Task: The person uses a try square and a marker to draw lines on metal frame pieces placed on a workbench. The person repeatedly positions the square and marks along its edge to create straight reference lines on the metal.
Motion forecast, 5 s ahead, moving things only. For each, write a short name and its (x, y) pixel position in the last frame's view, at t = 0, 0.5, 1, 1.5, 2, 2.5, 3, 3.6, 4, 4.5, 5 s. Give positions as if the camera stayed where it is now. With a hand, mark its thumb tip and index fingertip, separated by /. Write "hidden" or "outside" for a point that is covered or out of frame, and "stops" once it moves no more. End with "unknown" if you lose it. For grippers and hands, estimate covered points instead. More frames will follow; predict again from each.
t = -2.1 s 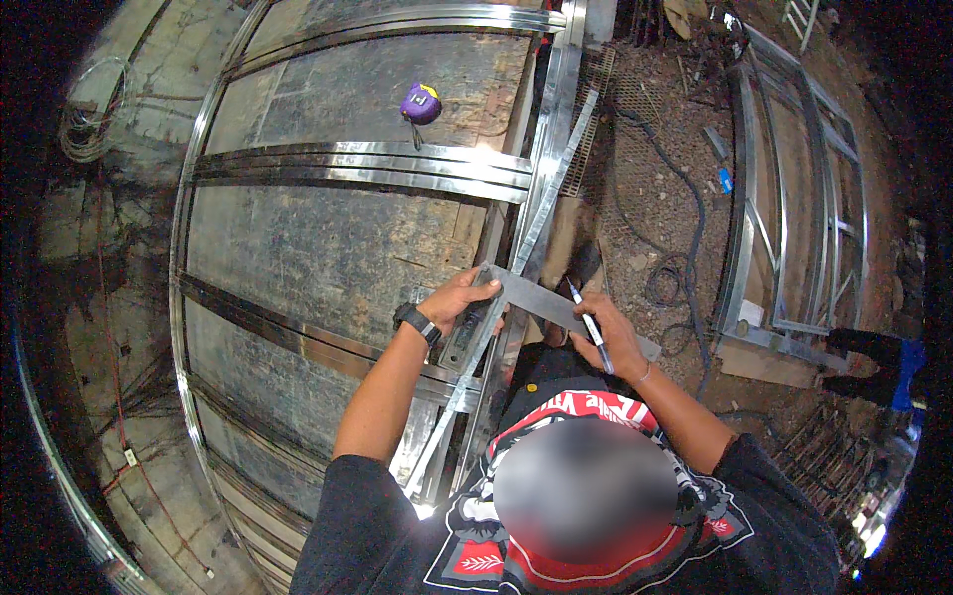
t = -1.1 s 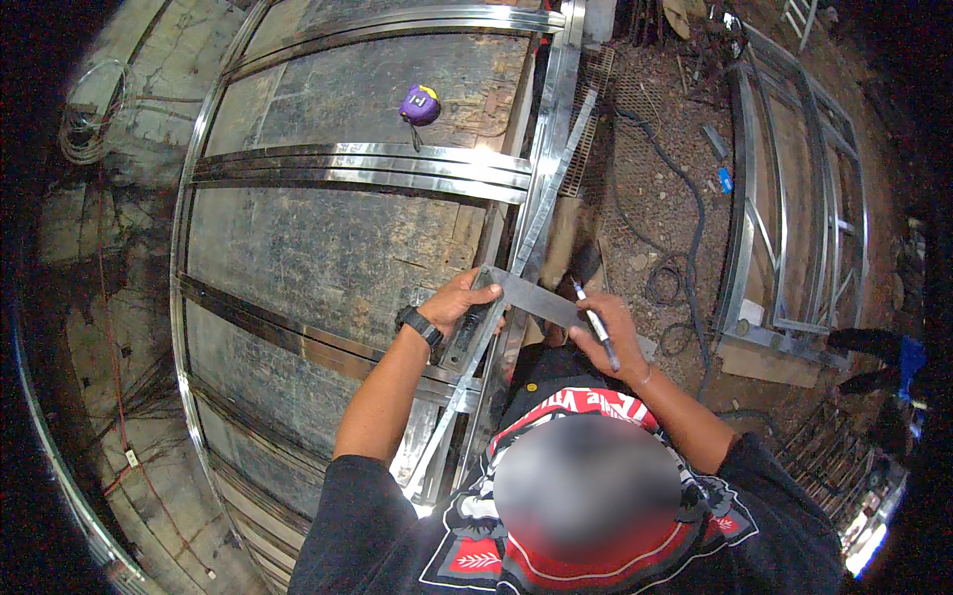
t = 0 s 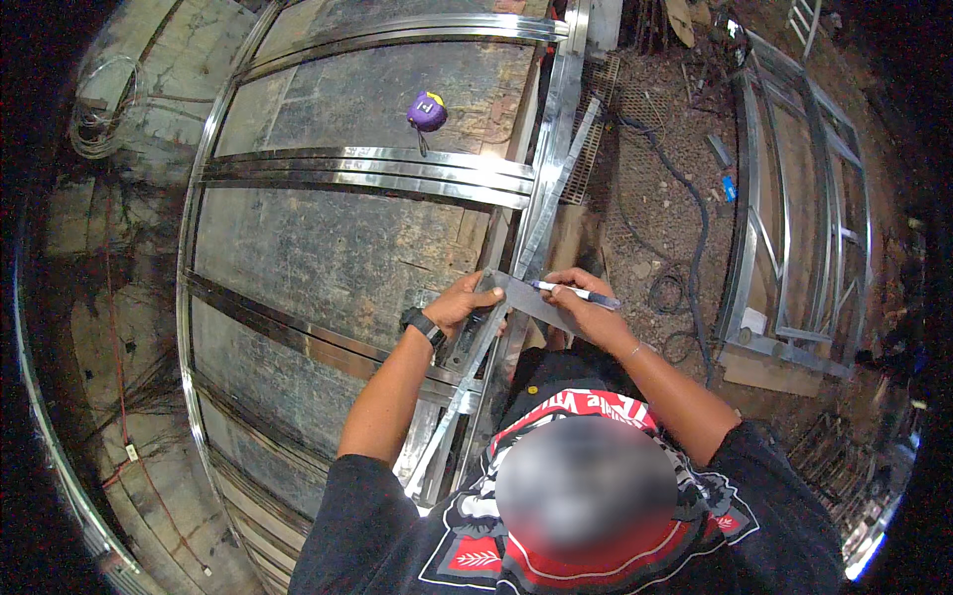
metal try square: (529, 300) (532, 305) (525, 318) (530, 318) (526, 319) (528, 318) (528, 318) (522, 320) (526, 316) (527, 322) (521, 340)
white and blue marker pen: (575, 293) (597, 341) (591, 355) (595, 353) (595, 354) (597, 354) (589, 333) (559, 316) (573, 321) (585, 357) (579, 377)
long thin metal bar: (499, 311) (496, 314) (491, 328) (497, 326) (495, 327) (496, 328) (497, 327) (498, 329) (498, 325) (496, 331) (494, 340)
left hand: (504, 290)/(505, 289) (488, 284)/(501, 294) (481, 298)/(496, 303) (495, 299)/(504, 305) (493, 297)/(503, 306) (494, 297)/(503, 305) (495, 297)/(501, 304) (496, 299)/(504, 307) (496, 295)/(504, 303) (483, 286)/(505, 304) (484, 321)/(501, 314)
right hand: (555, 290)/(549, 280) (583, 348)/(585, 320) (578, 362)/(579, 337) (584, 363)/(587, 337) (583, 362)/(586, 338) (584, 362)/(589, 337) (570, 330)/(569, 311) (536, 314)/(532, 300) (554, 315)/(552, 299) (569, 362)/(574, 336) (564, 381)/(568, 358)

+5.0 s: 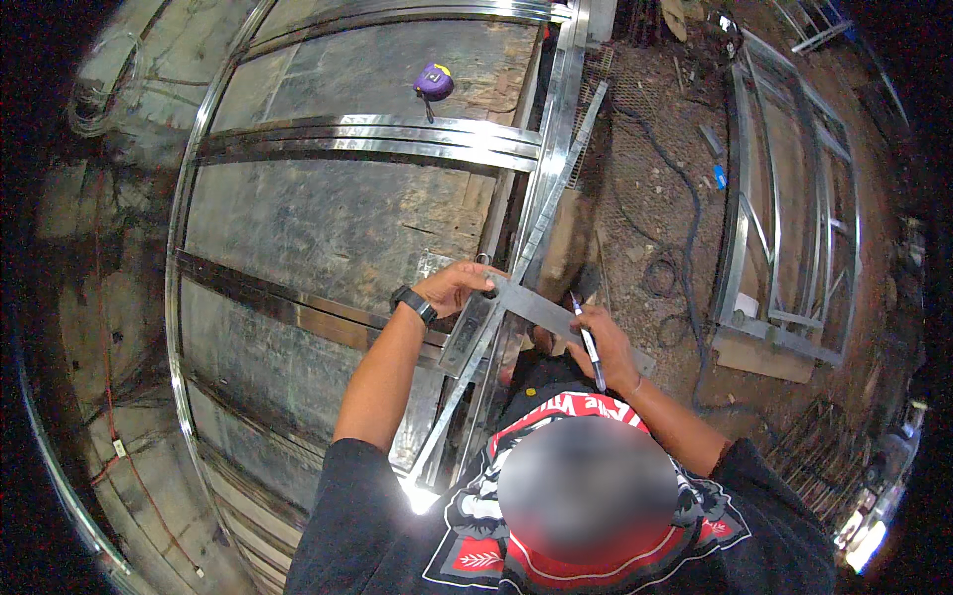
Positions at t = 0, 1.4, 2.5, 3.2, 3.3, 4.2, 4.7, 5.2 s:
metal try square: (529, 305) (530, 309) (523, 307) (521, 306) (521, 306) (552, 245) (541, 276) (539, 277)
white and blue marker pen: (588, 342) (586, 345) (564, 304) (560, 310) (565, 314) (611, 278) (597, 306) (599, 307)
long thin metal bar: (500, 305) (500, 309) (499, 311) (500, 311) (500, 310) (515, 253) (506, 282) (506, 285)
left hand: (491, 284)/(507, 280) (504, 292)/(506, 290) (506, 289)/(507, 293) (508, 289)/(509, 295) (507, 289)/(509, 295) (516, 214)/(520, 226) (504, 230)/(510, 247) (509, 268)/(513, 262)
right hand: (572, 348)/(577, 322) (570, 349)/(574, 326) (541, 301)/(539, 289) (541, 307)/(538, 292) (544, 308)/(542, 295) (589, 284)/(598, 257) (575, 310)/(584, 284) (575, 313)/(587, 288)

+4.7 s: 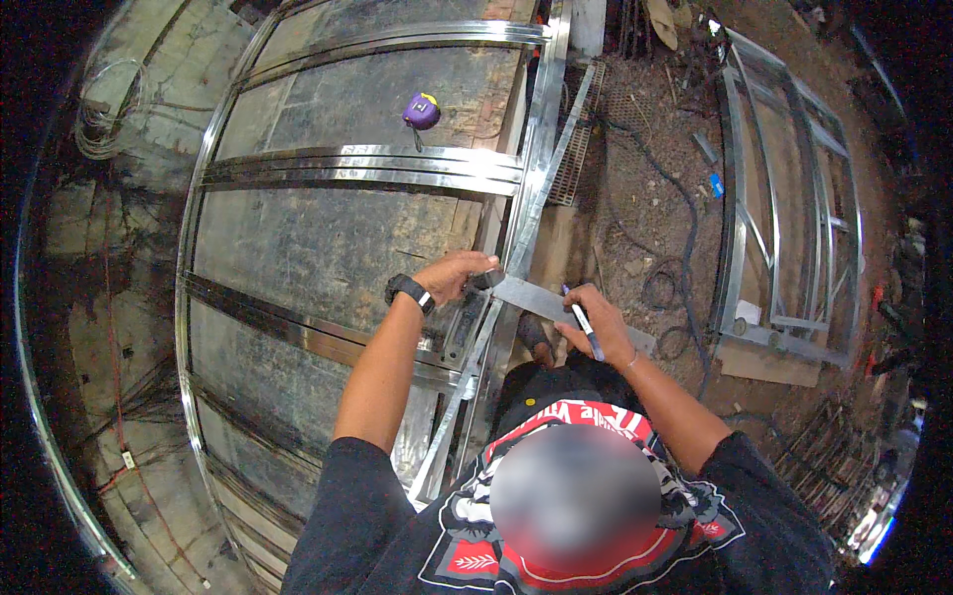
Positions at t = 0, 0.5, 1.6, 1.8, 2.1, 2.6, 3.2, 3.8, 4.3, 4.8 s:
white and blue marker pen: (584, 323) (585, 323) (587, 324) (586, 323) (588, 322) (558, 292) (553, 291) (555, 293) (583, 324) (573, 334)
left hand: (491, 252)/(499, 268) (497, 289)/(502, 283) (502, 286)/(504, 286) (503, 285)/(502, 285) (504, 285)/(503, 287) (504, 286)/(506, 287) (505, 286)/(505, 287) (504, 287)/(506, 285) (503, 281)/(507, 283) (483, 254)/(503, 269)
right hand: (562, 328)/(570, 301) (563, 330)/(573, 305) (564, 330)/(573, 306) (565, 331)/(573, 306) (568, 322)/(575, 299) (533, 289)/(534, 276) (530, 290)/(530, 279) (534, 291)/(534, 278) (564, 326)/(573, 298) (555, 337)/(561, 311)

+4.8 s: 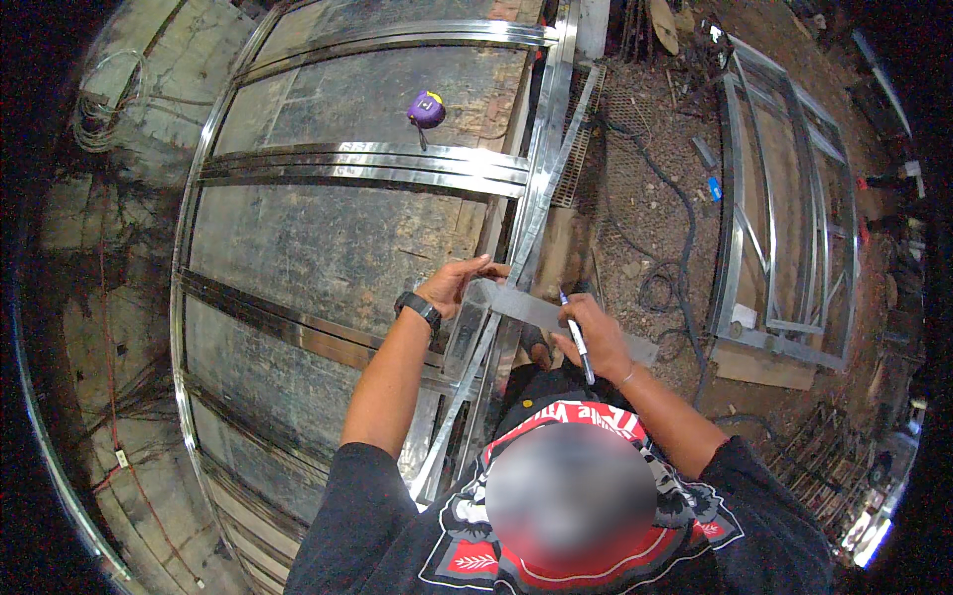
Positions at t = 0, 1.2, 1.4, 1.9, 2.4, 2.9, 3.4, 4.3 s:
metal try square: (517, 305) (665, 224) (667, 192) (662, 187) (659, 175) (657, 177) (644, 158) (648, 91)
white and blue marker pen: (576, 336) (723, 304) (727, 271) (728, 259) (722, 245) (720, 257) (716, 227) (717, 158)
long thin metal bar: (499, 305) (502, 312) (495, 317) (484, 322) (477, 335) (474, 343) (483, 330) (506, 292)
left hand: (487, 255)/(507, 270) (491, 273)/(502, 281) (483, 269)/(496, 278) (463, 277)/(466, 271) (466, 342)/(450, 331) (471, 371)/(453, 357) (475, 340)/(455, 328) (520, 241)/(515, 247)
right hand: (558, 339)/(564, 313) (695, 284)/(714, 273) (697, 255)/(715, 240) (700, 249)/(717, 231) (693, 235)/(711, 216) (689, 243)/(709, 225) (684, 216)/(700, 196) (686, 147)/(702, 130)

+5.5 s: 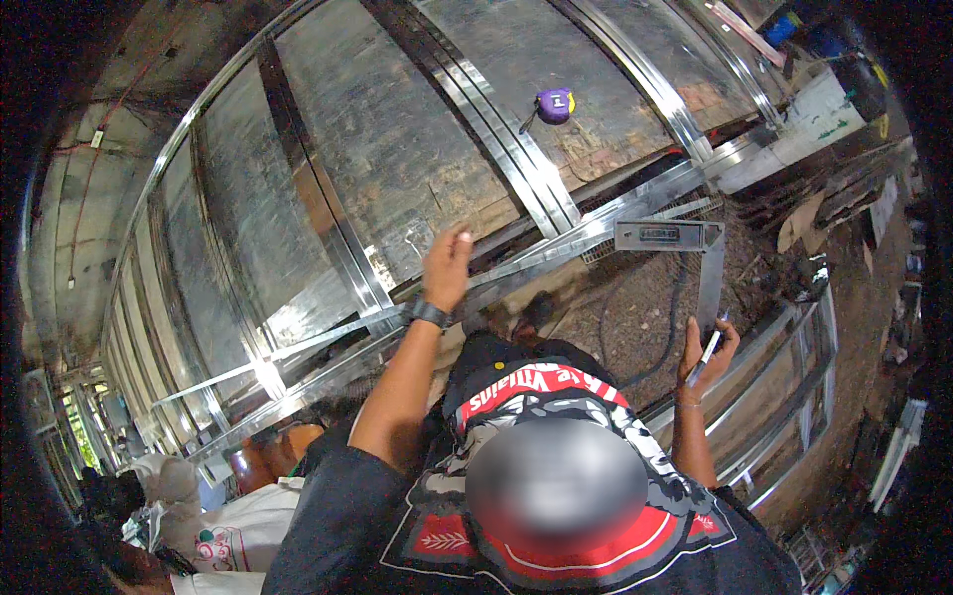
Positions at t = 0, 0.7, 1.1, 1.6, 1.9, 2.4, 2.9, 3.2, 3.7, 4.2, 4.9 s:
metal try square: (712, 256) (506, 288) (474, 313) (475, 309) (474, 306) (474, 305) (472, 305) (473, 303) (472, 306) (471, 311) (465, 304)
white and blue marker pen: (706, 353) (558, 360) (499, 382) (491, 371) (488, 371) (487, 371) (488, 368) (489, 367) (488, 371) (499, 371) (491, 333)
left hand: (464, 238)/(465, 233) (397, 263)/(410, 262) (447, 275)/(453, 277) (452, 286)/(461, 287) (455, 281)/(466, 284) (456, 283)/(471, 279) (458, 287)/(469, 281) (457, 287)/(469, 280) (456, 288)/(469, 280) (456, 286)/(468, 278) (454, 292)/(464, 289)
right hand: (692, 321)/(716, 324) (534, 347)/(556, 332) (483, 365)/(502, 355) (476, 358)/(497, 348) (474, 357)/(495, 347) (473, 355)/(491, 345) (472, 358)/(491, 344) (475, 358)/(492, 344) (474, 359)/(491, 345) (485, 354)/(504, 341) (474, 318)/(482, 305)

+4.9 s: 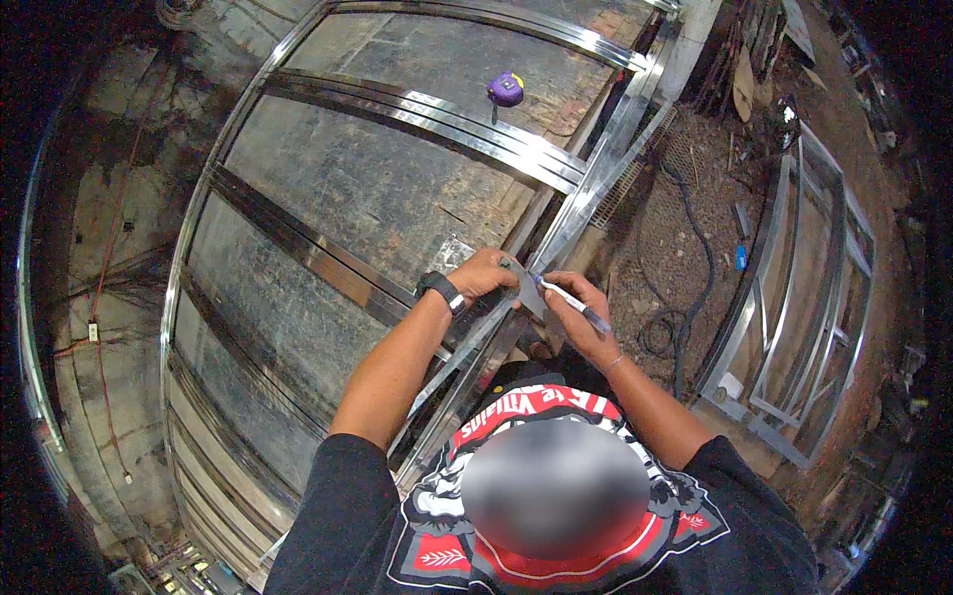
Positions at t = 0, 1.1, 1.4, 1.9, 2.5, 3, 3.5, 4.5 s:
metal try square: (530, 293) (531, 297) (519, 308) stops
white and blue marker pen: (570, 300) (578, 343) (561, 353) (569, 353) (570, 352) (568, 352) (568, 353) (558, 308)
long thin metal bar: (506, 300) (517, 280) (514, 284) (507, 302) (505, 302) (501, 308) stops
left hand: (515, 287)/(521, 281) (514, 245)/(522, 272) (509, 238)/(516, 275) (501, 288)/(517, 280) (511, 282)/(513, 289) (512, 294)/(514, 288) stops
right hand: (548, 294)/(548, 281) (562, 340)/(570, 317) (545, 348)/(555, 327) (549, 353)/(562, 332) (551, 352)/(561, 329) (552, 354)/(561, 329) (550, 354)/(561, 331) (533, 301)/(538, 293)

